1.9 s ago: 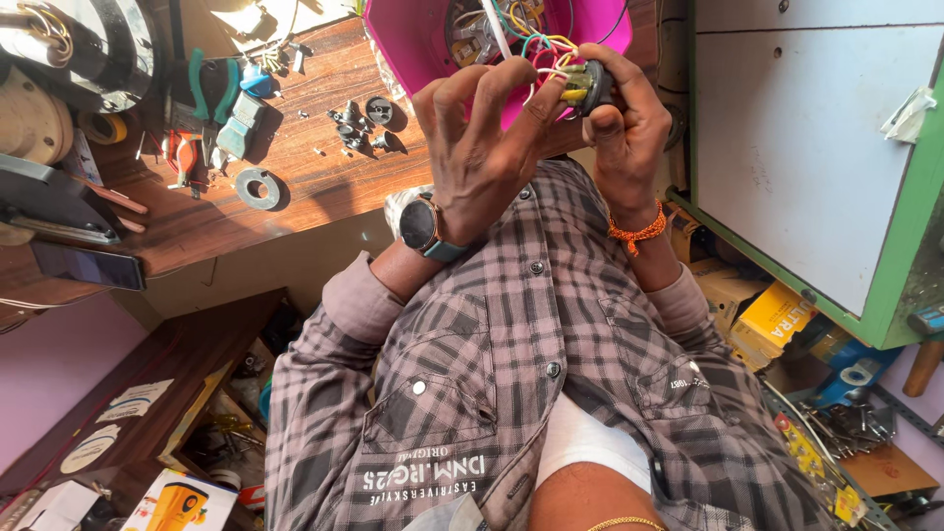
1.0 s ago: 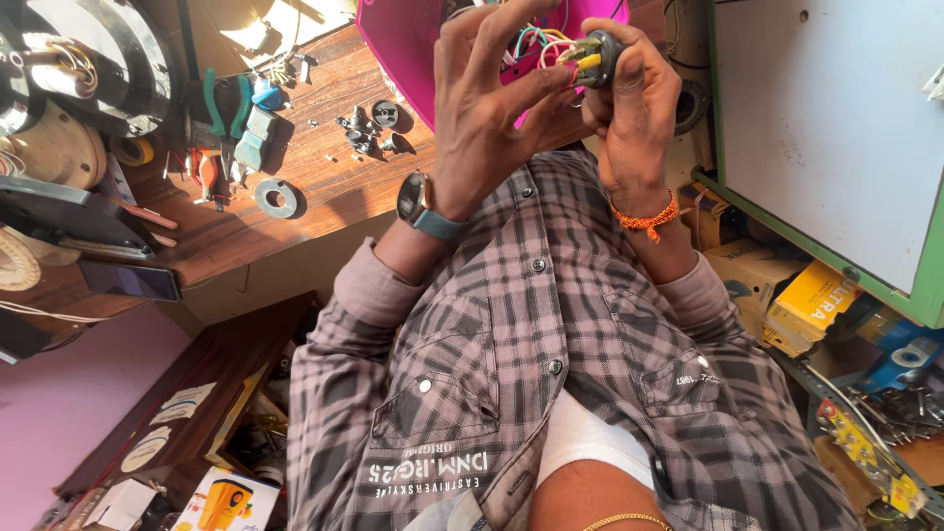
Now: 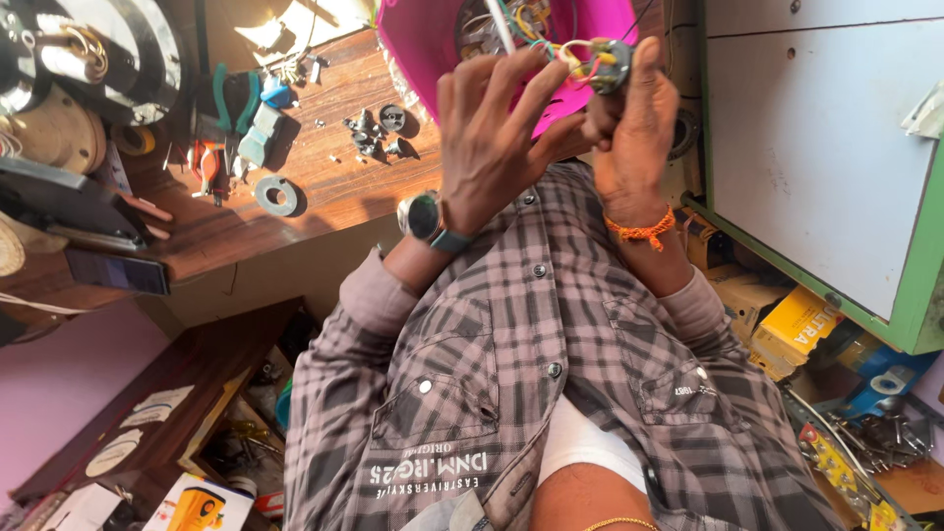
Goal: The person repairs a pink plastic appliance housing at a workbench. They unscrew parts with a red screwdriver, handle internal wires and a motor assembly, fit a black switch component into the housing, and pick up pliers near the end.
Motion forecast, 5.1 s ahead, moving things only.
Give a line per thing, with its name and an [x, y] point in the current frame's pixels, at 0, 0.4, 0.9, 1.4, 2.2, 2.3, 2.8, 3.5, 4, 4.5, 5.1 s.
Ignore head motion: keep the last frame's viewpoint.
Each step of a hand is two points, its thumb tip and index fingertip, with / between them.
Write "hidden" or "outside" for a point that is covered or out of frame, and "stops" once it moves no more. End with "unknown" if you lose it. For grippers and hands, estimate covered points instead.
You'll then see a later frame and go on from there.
pink plastic appliance housing: [487, 37] [487, 37] [487, 37] [487, 37] [487, 37] [487, 37] [487, 37] [514, 100] [506, 94] [513, 76] [536, 49]
black rotary switch with wires: [611, 66] [609, 62] [615, 70] [630, 55] [640, 38] [638, 38] outside [530, 116] [525, 117] [535, 102] [547, 84]
left hand: [574, 120]/[558, 64] [565, 74]/[564, 38] [570, 87]/[575, 56] [591, 77]/[579, 53] [619, 67]/[595, 51] [616, 65]/[592, 51] [531, 58]/[496, 20] [527, 139]/[540, 87] [523, 104]/[531, 84] [551, 104]/[540, 87] [509, 113]/[531, 68]
right hand: [657, 53]/[601, 69] [642, 81]/[603, 42] [631, 103]/[605, 73] [620, 98]/[647, 35] [654, 42]/[642, 38] [651, 41]/[641, 40] outside [617, 151]/[622, 131] [642, 192]/[625, 194] [658, 159]/[640, 177] [619, 83]/[614, 107]

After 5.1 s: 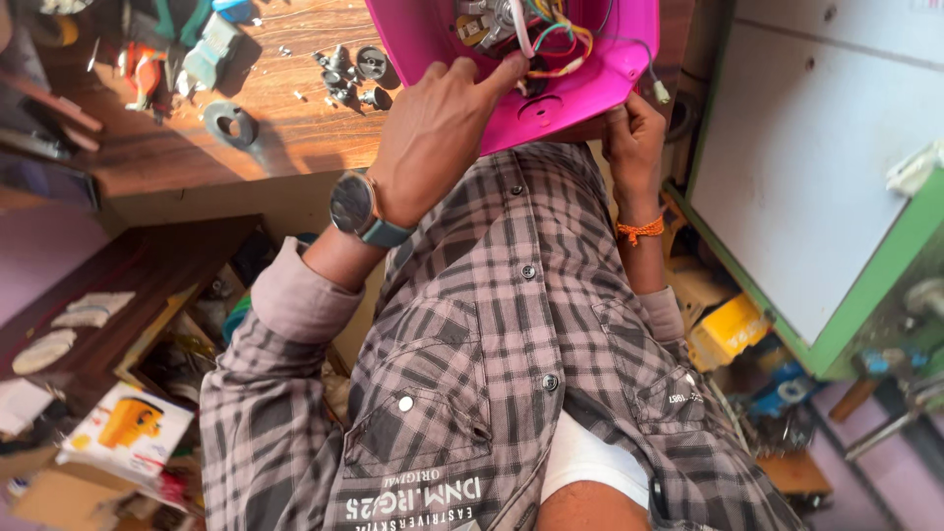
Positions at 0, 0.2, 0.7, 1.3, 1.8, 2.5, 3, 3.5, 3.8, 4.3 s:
pink plastic appliance housing: [516, 52] [519, 41] [517, 48] [540, 67] [570, 55] [558, 50] [560, 54] [567, 49] [575, 62] outside
black rotary switch with wires: [528, 81] [533, 77] [545, 66] [562, 97] [553, 88] [569, 84] [556, 87] [571, 83] [588, 85] hidden
left hand: [482, 104]/[513, 58] [531, 101]/[518, 66] [536, 95]/[511, 46] [526, 89]/[535, 61] [583, 98]/[556, 46] [584, 89]/[557, 46] [569, 77]/[547, 62] [593, 67]/[575, 46] [605, 61]/[586, 30] outside/[609, 8]
right hand: [610, 84]/[599, 108] [680, 46]/[659, 74] [755, 35]/[726, 64] [802, 27]/[764, 57] [807, 21]/[773, 50] [781, 15]/[744, 44] [783, 8]/[743, 42] [769, 1]/[731, 35] [781, 15]/[734, 46] [737, 141]/[695, 157]

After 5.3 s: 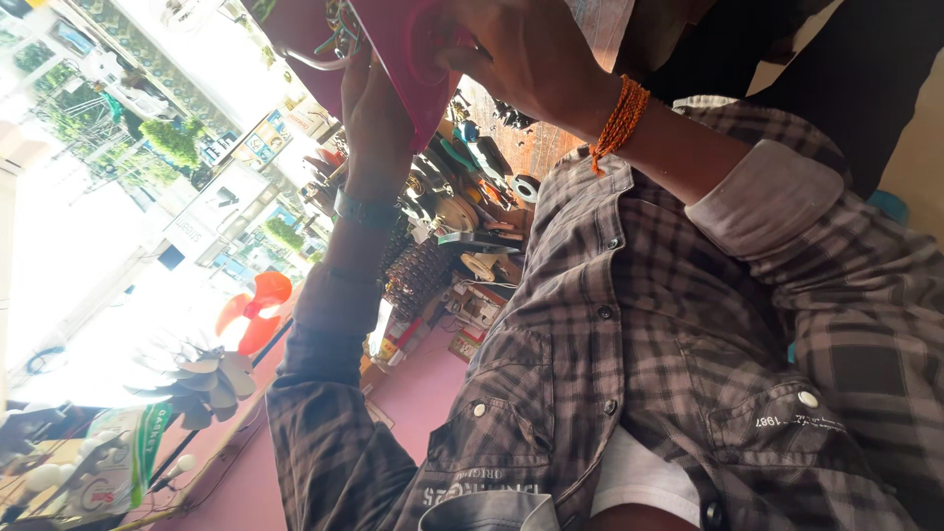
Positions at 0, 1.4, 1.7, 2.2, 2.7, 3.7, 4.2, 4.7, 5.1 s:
pink plastic appliance housing: [376, 52] [361, 50] [352, 40] [352, 45] [360, 57] [351, 44] stops
left hand: [384, 51]/[387, 14] [419, 109]/[375, 66] [419, 99]/[365, 47] [417, 91]/[388, 46] [410, 88]/[378, 44] [407, 76]/[378, 27] [419, 76]/[380, 23] [413, 77]/[389, 24] [351, 84]/[344, 44]
right hand: [416, 55]/[424, 26] [420, 75]/[436, 46] [420, 63]/[433, 50] [423, 67]/[437, 67] [562, 59]/[543, 67] [542, 28]/[566, 6] [445, 50]/[450, 28] [438, 41]/[435, 35] [405, 57]/[408, 39]

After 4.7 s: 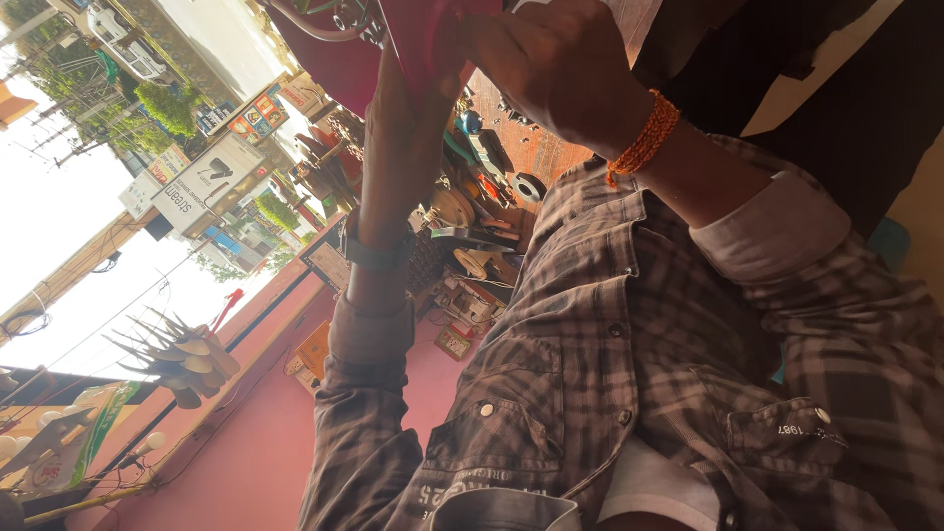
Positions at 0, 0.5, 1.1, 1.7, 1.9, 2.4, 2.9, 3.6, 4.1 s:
pink plastic appliance housing: [386, 37] [389, 41] [384, 43] [385, 45] [382, 53] [380, 52] [372, 51] [372, 58] [402, 76]
left hand: [453, 75]/[430, 17] [382, 75]/[380, 33] [387, 77]/[399, 32] [397, 77]/[404, 25] [399, 80]/[403, 34] [389, 75]/[387, 27] [387, 99]/[378, 24] [394, 99]/[393, 50] [384, 95]/[388, 59]
right hand: [480, 39]/[478, 33] [444, 53]/[449, 35] [439, 73]/[450, 51] [444, 57]/[451, 51] [446, 53]/[445, 45] [444, 62]/[442, 69] [461, 78]/[468, 89] [445, 105]/[456, 87] [457, 105]/[483, 95]

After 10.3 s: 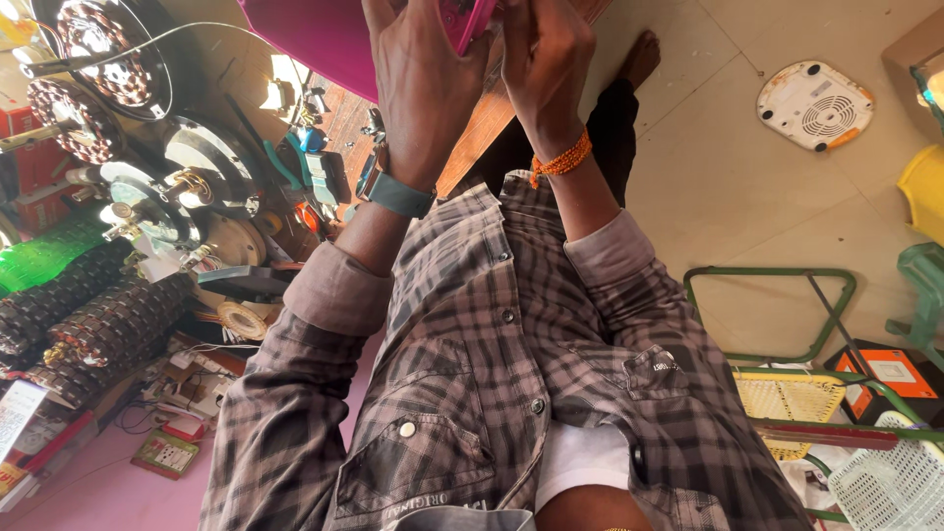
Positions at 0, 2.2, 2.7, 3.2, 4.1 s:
metal hand tool with dark handle: hidden hidden hidden [265, 269] outside
right hand: outside [507, 90]/[514, 94] [522, 84]/[528, 87] [527, 65]/[528, 63] [576, 82]/[581, 23]

